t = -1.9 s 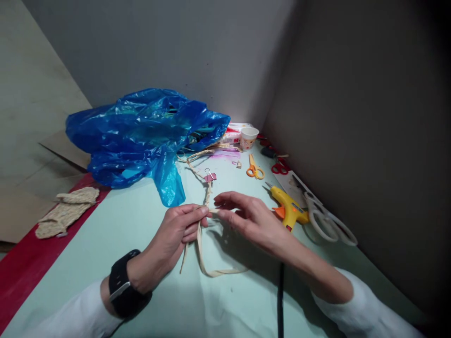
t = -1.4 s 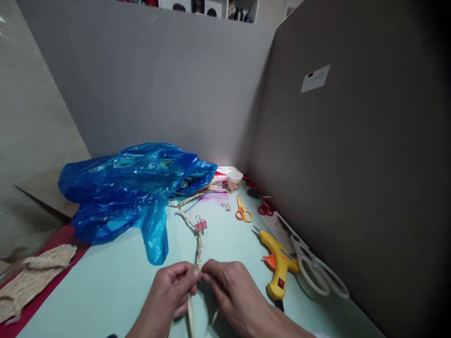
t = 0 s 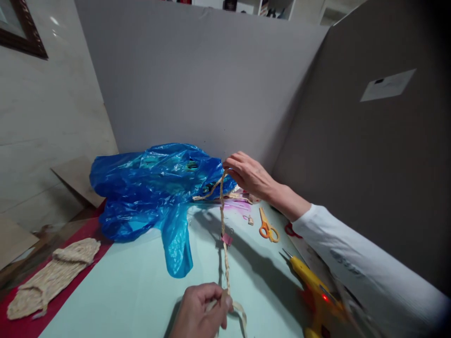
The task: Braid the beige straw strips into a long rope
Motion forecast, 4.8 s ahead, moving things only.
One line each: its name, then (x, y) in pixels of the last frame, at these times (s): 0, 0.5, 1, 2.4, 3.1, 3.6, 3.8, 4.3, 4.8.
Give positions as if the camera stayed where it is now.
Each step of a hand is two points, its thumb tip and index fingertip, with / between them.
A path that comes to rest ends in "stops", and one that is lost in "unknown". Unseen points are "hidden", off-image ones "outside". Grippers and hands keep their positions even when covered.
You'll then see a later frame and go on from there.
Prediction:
braided beige straw rope: (223, 223) (231, 212) (232, 215) (226, 246) (229, 242) (229, 229) (233, 221) (229, 221) (220, 223)
pink binder clip: (225, 239) (225, 239) (225, 239) (230, 229) (238, 230) (235, 229) (232, 238) (230, 239) (225, 244)
right hand: (229, 169)/(224, 172) (249, 131)/(239, 134) (250, 156)/(242, 156) (234, 222)/(236, 224) (243, 234)/(239, 231) (242, 232)/(235, 231) (238, 238)/(233, 238) (235, 241)/(229, 241) (231, 243)/(222, 238)

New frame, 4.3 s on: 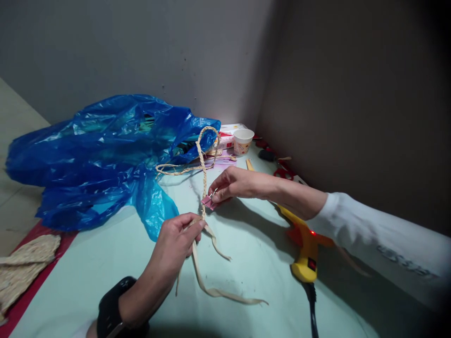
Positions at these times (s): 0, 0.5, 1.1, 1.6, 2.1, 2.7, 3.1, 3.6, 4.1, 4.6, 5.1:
braided beige straw rope: (204, 181) (195, 186) (190, 193) (191, 195) (192, 196) (194, 194) stops
left hand: (208, 220)/(200, 237) (212, 225)/(202, 244) (209, 221)/(205, 238) (214, 228)/(207, 240) (209, 228)/(208, 243) (203, 228)/(204, 241) (205, 251)/(210, 250) (210, 257)/(215, 251) (224, 239)/(213, 235) (216, 229)/(207, 239) (213, 233)/(206, 239)
right hand: (214, 202)/(206, 203) (211, 204)/(203, 200) (208, 199)/(207, 202) (210, 234)/(208, 238) (220, 232)/(216, 234) (210, 224)/(208, 235) (210, 226)/(208, 235) (208, 226)/(208, 232) (217, 226)/(214, 230) (219, 229)/(218, 236) (219, 241)/(214, 244)

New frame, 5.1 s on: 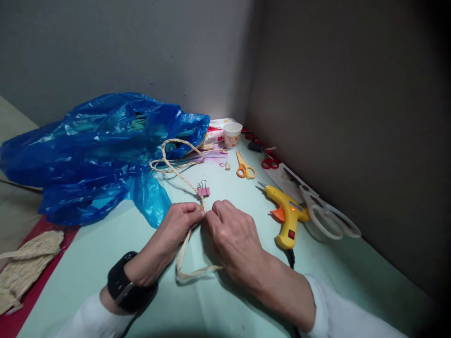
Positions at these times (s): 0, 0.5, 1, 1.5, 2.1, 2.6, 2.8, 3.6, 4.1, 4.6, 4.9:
left hand: (207, 217)/(201, 222) (210, 217)/(205, 225) (207, 217)/(201, 229) (207, 230)/(212, 237) (212, 212)/(210, 218) (214, 216)/(209, 218) (210, 214)/(204, 209) (210, 215)/(204, 224) (206, 222)/(199, 225) (207, 221)/(203, 224) (206, 219)/(200, 234)
right hand: (213, 223)/(208, 226) (217, 201)/(211, 200) (208, 212)/(214, 226) (208, 215)/(210, 227) (209, 215)/(203, 223) (210, 216)/(201, 227) (214, 217)/(203, 225) (217, 220)/(215, 223) (213, 242)/(206, 239) (206, 216)/(204, 225) (211, 216)/(212, 232)

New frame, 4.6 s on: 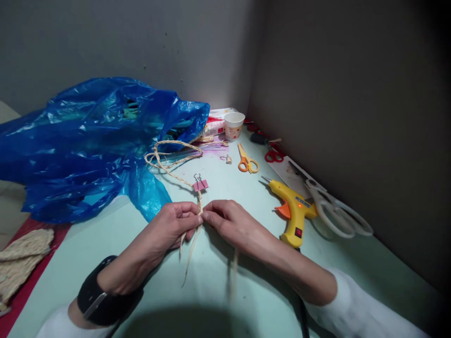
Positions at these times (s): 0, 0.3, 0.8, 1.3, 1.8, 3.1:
left hand: (207, 218)/(202, 222) (206, 217)/(200, 233) (206, 237)/(210, 245) (208, 201)/(205, 205) (207, 198)/(207, 206) (210, 212)/(207, 224)
right hand: (205, 213)/(203, 223) (211, 213)/(213, 230) (209, 216)/(207, 232) (209, 216)/(205, 231) (211, 216)/(205, 228) (227, 213)/(224, 224)

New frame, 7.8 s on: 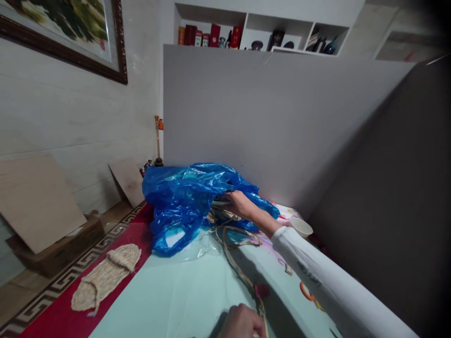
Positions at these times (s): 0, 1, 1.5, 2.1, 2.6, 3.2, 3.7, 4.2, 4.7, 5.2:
braided beige straw rope: (243, 276) (242, 280) (251, 245) stops
tied bundle of straw strips: (220, 203) (234, 191) (269, 224) outside outside outside outside outside outside outside
left hand: outside outside outside (315, 324)/(307, 332) (333, 320)/(308, 308) (309, 307)/(304, 311) (318, 308)/(309, 306) (326, 328)/(331, 334) outside (271, 263)/(268, 261)
right hand: (222, 206)/(223, 203) (246, 191)/(244, 189) (293, 198)/(298, 203) outside outside outside (320, 331)/outside outside outside outside

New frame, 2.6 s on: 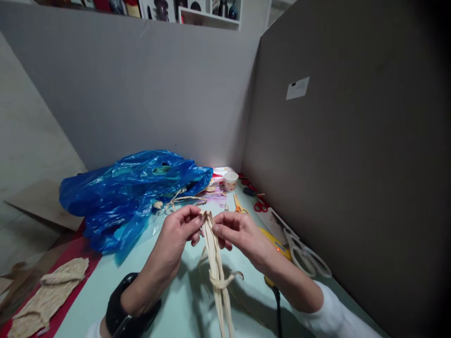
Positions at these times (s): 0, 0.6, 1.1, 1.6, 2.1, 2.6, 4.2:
tied bundle of straw strips: (216, 270) (208, 277) (208, 271) (219, 285) (227, 290) (278, 260) (292, 236)
single beige straw strip: hidden hidden hidden hidden hidden (203, 239) (181, 268)
left hand: (211, 215)/(205, 218) (209, 218)/(209, 221) (212, 215)/(210, 217) (216, 222)/(218, 223) (209, 235)/(208, 231) (183, 205)/(179, 205) (201, 208)/(195, 216)
right hand: (210, 228)/(212, 236) (207, 227)/(215, 232) (209, 224)/(219, 228) (214, 239)/(215, 235) (215, 244)/(215, 251) (292, 212)/(293, 219) (276, 305)/(273, 318)

